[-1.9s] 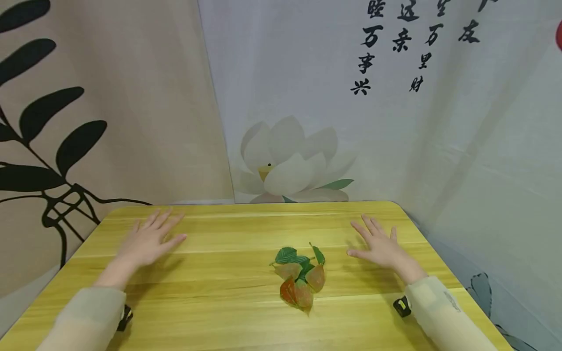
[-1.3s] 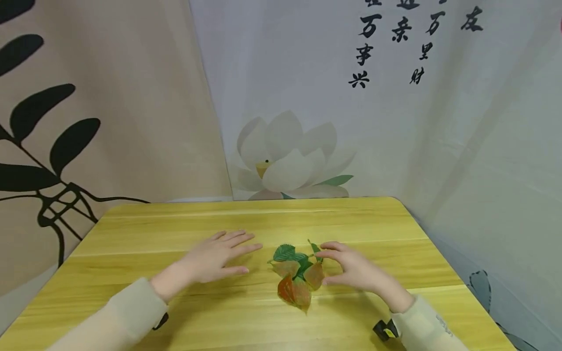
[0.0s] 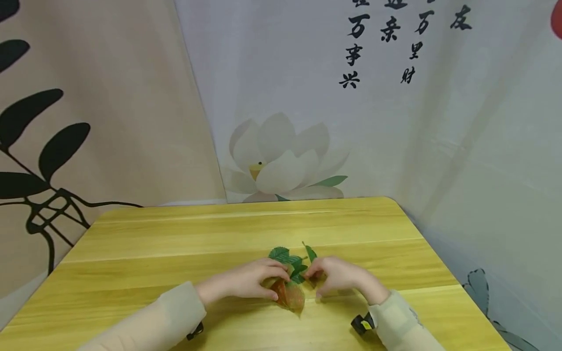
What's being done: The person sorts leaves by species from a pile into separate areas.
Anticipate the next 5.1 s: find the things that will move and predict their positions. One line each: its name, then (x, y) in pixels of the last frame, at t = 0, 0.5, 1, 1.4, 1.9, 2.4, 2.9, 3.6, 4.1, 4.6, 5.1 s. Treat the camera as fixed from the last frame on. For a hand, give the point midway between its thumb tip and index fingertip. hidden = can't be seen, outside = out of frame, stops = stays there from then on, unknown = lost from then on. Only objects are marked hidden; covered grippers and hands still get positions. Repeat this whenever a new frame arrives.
red-orange leaf: (279, 292) (283, 289) (282, 284) (281, 276) (276, 269) (275, 259) (249, 247) (177, 224) (150, 233) (144, 244) (145, 247)
red-orange leaf: (313, 279) (313, 278) (312, 275) (312, 267) (314, 261) (318, 262) stops
left hand: (280, 290) (278, 289) (278, 290) (278, 280) (273, 271) (267, 259) (244, 243) (171, 217) (145, 227) (139, 237) (141, 242)
right hand: (305, 286) (305, 287) (307, 283) (308, 271) (306, 253) (309, 254) stops

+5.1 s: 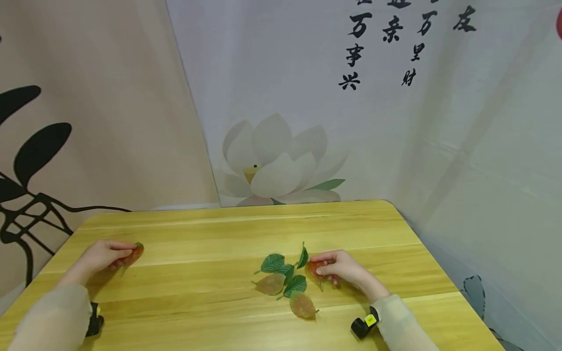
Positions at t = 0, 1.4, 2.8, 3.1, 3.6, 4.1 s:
red-orange leaf: (316, 270) (276, 234) (163, 243) (156, 248) (153, 249) (154, 254)
right hand: (307, 265) (269, 229) (161, 240) (153, 245) (150, 246) (152, 253)

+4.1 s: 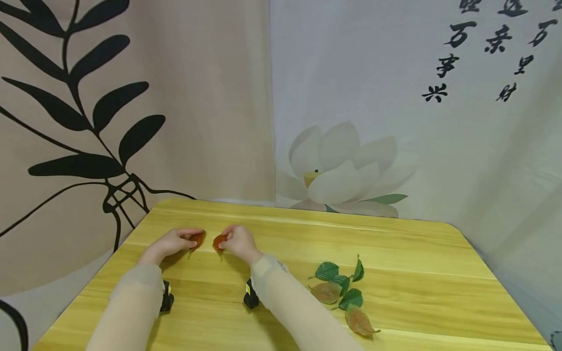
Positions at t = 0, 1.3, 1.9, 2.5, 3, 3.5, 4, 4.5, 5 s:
left hand: (195, 237) (197, 235) (194, 231) (191, 218) (249, 235) (311, 274) (330, 295) (332, 296) (323, 292)
right hand: (216, 241) (214, 237) (217, 233) (261, 239) (335, 267) (358, 314) (356, 326) (357, 324) (359, 321)

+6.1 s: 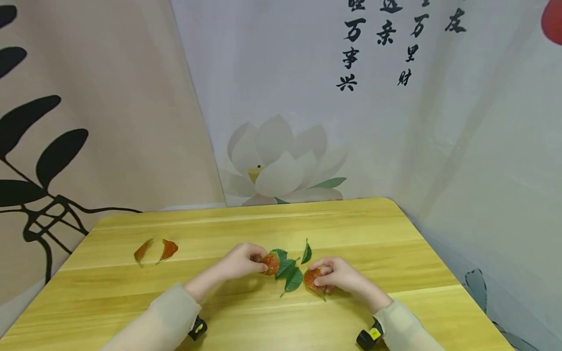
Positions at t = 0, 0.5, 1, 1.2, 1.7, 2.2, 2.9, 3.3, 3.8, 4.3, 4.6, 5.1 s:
red-orange leaf: (270, 263) (266, 259) (251, 255) (240, 252) (215, 243) (202, 238) (193, 245) stops
red-orange leaf: (313, 280) (315, 280) (315, 279) (315, 280) (315, 280) (315, 280) (316, 281) (315, 280) (316, 281) (314, 279) (314, 275) (301, 257)
left hand: (261, 268) (260, 262) (248, 248) (237, 245) (213, 236) (200, 231) (191, 239) (190, 242) stops
right hand: (305, 275) (307, 277) (307, 276) (307, 276) (308, 276) (308, 277) (308, 276) (308, 276) (308, 276) (308, 276) (307, 272) (294, 254)

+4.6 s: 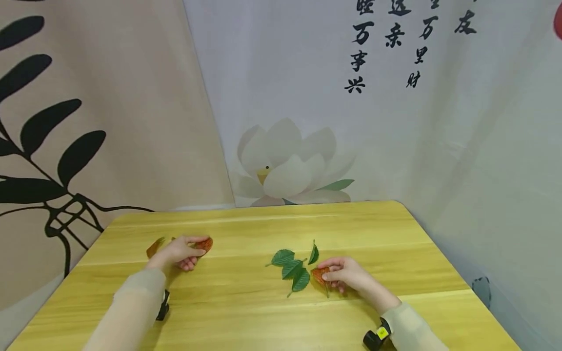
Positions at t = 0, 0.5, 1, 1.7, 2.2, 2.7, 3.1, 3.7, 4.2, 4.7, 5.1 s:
red-orange leaf: (321, 276) (308, 257) (288, 239) (259, 229) (242, 229) (229, 233) (225, 238) (227, 243) stops
right hand: (314, 272) (301, 255) (279, 236) (251, 225) (235, 225) (222, 230) (218, 234) (221, 243) (220, 246) (217, 244) (217, 239)

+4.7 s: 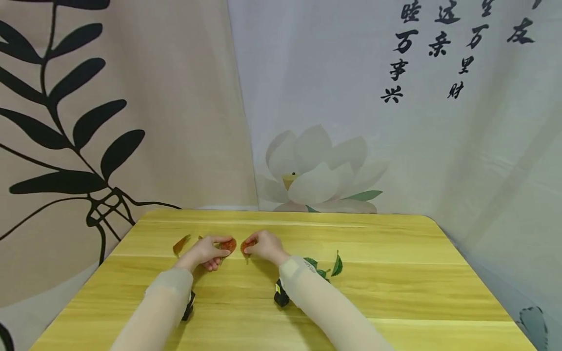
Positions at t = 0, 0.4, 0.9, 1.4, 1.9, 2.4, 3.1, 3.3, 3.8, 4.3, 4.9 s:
green leaf: (311, 261) (311, 261) (311, 261) (311, 261) (311, 261) (322, 267) (314, 269) (314, 270) (313, 264) (312, 264) (305, 261)
left hand: (225, 244) (225, 244) (223, 237) (254, 234) (296, 253) (307, 256) (306, 262) (306, 262) (304, 259) (300, 258) (292, 257)
right hand: (241, 246) (241, 241) (254, 231) (297, 242) (334, 257) (329, 287) (320, 286) stops

